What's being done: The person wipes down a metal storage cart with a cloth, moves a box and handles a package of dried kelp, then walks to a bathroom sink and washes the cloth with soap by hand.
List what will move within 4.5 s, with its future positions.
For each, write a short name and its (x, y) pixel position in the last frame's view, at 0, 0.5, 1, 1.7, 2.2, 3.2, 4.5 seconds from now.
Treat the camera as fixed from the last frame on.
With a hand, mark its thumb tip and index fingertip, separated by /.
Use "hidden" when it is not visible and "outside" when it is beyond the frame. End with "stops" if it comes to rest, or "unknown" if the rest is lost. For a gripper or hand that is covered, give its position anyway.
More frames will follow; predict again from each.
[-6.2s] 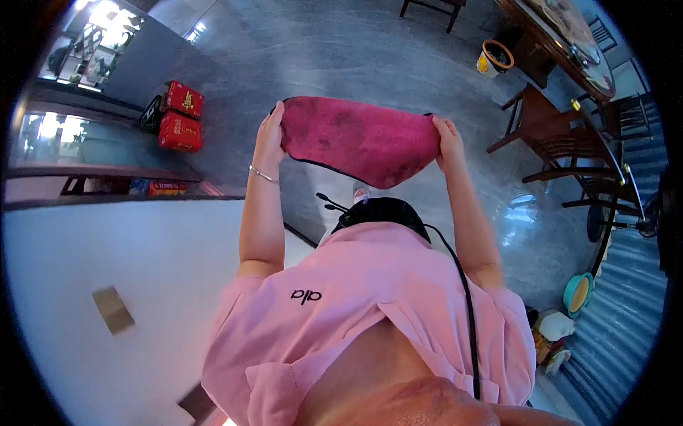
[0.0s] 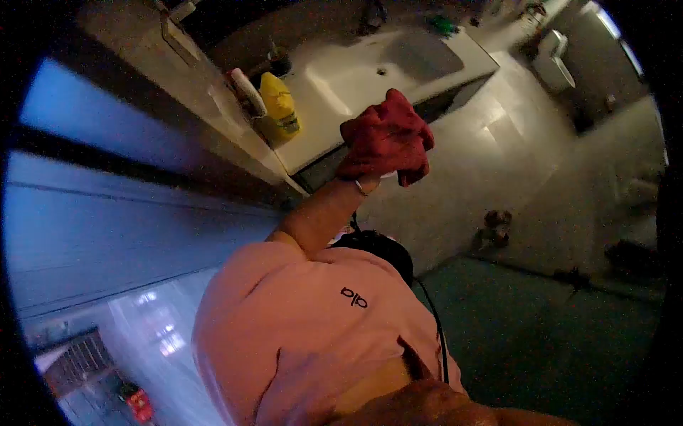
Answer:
pink-red cleaning cloth: hidden (359, 121) (338, 127) (343, 117) (340, 125) (358, 89) (391, 38)
right hand: (428, 300)/(431, 299) (460, 105)/(453, 100) (283, 117)/(266, 121) (287, 127)/(274, 134) (282, 129)/(268, 137) (366, 65)/(351, 82) (385, 31)/(378, 30)

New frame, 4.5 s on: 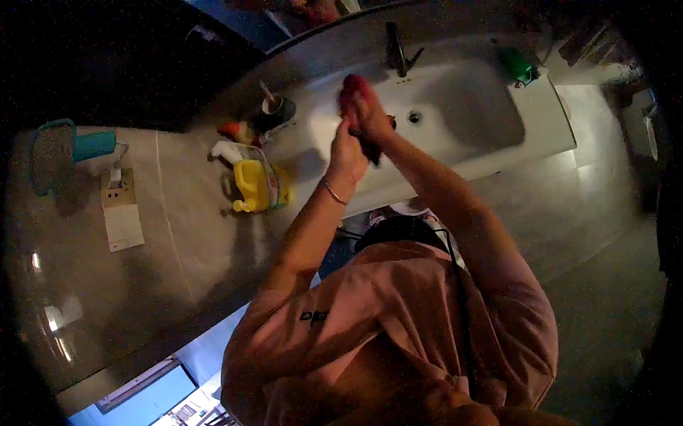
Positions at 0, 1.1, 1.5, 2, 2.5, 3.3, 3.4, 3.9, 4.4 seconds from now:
pink-red cleaning cloth: (356, 106) (373, 150) (372, 108) (381, 131) (384, 131) (388, 125) (399, 117) (386, 148) (404, 157)
left hand: (348, 111)/(366, 104) (338, 92)/(368, 104) (362, 115)/(368, 101) (352, 101)/(363, 106) (372, 102)/(383, 106) (355, 103)/(364, 100) (354, 97)/(365, 100) (375, 101)/(387, 107) (369, 113)/(380, 113)
right hand: (350, 96)/(350, 87) (368, 117)/(352, 113) (355, 102)/(350, 87) (340, 124)/(351, 114) (370, 96)/(379, 96) (396, 91)/(392, 89) (353, 129)/(361, 121) (373, 95)/(380, 98) (355, 122)/(365, 122)

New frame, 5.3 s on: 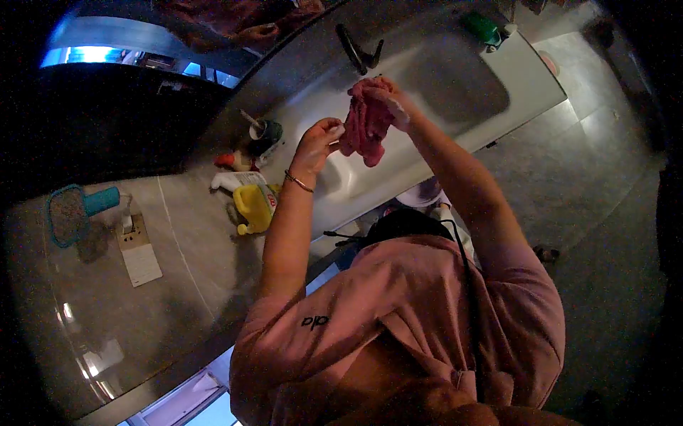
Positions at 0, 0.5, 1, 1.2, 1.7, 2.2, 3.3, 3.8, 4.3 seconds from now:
pink-red cleaning cloth: (367, 119) (371, 141) (382, 133) (368, 143) (383, 132) (359, 136) (392, 135) (373, 141) (367, 148)
left hand: (337, 121)/(343, 119) (341, 99)/(354, 98) (350, 105)/(358, 103) (344, 103)/(358, 100) (343, 103)/(357, 97) (327, 109)/(334, 109) (342, 127)/(353, 130) (351, 124)/(360, 124) (348, 119)/(360, 123)
right hand: (368, 88)/(361, 83) (339, 101)/(350, 104) (338, 107)/(343, 107) (344, 96)/(351, 97) (333, 118)/(338, 113) (381, 113)/(377, 112) (357, 142)/(351, 127) (348, 119)/(351, 116) (341, 112)/(350, 116)

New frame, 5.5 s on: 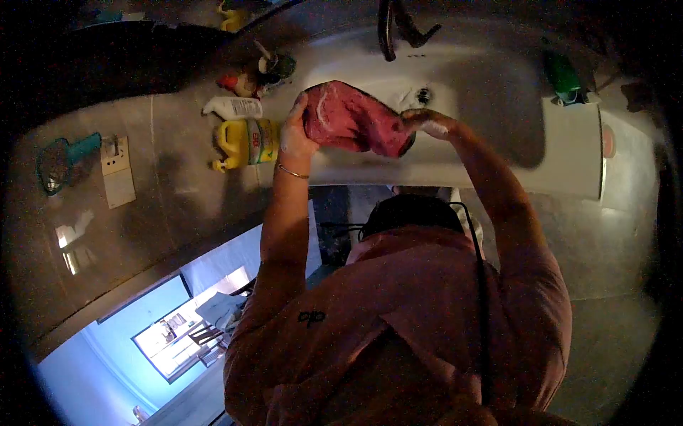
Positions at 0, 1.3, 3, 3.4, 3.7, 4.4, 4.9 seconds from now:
pink-red cleaning cloth: (354, 118) (382, 126) (348, 106) (344, 100) (316, 91) (368, 97) (373, 88)
left hand: (303, 92)/(319, 87) (359, 77)/(379, 79) (287, 88)/(312, 81) (282, 82)/(301, 71) (263, 60)/(292, 43) (316, 92)/(344, 94) (362, 84)/(377, 82)
right hand: (404, 122)/(396, 123) (355, 81)/(364, 80) (405, 94)/(393, 85) (407, 67)/(385, 75) (362, 138)/(354, 125) (385, 89)/(365, 74) (355, 113)/(360, 101)

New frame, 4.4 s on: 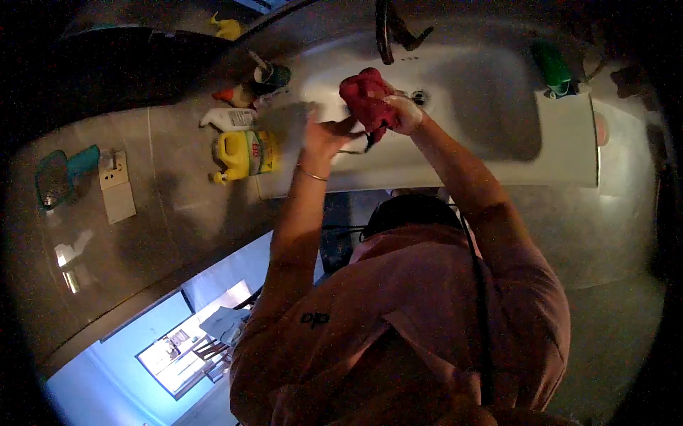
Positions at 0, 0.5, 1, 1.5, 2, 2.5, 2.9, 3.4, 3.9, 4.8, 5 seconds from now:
pink-red cleaning cloth: (369, 101) (372, 93) (364, 102) (355, 101) (371, 110) (365, 112) (378, 111) (372, 107) (370, 104) (370, 111) (367, 106)
left hand: (316, 99)/(344, 100) (361, 89)/(376, 87) (358, 92)/(368, 89) (348, 97)/(358, 93) (358, 89)/(375, 83) (313, 97)/(321, 94) (348, 99)/(371, 96) (352, 96)/(368, 87) (374, 95)/(385, 91) (337, 99)/(346, 94) (334, 94)/(339, 90)
right hand: (386, 92)/(365, 79) (356, 119)/(361, 106) (355, 98)/(362, 95) (355, 95)/(358, 89) (371, 74)/(367, 79) (399, 101)/(383, 95) (381, 96)/(366, 85) (385, 91)/(379, 80) (362, 102)/(364, 95) (407, 83)/(393, 79) (396, 98)/(387, 91)

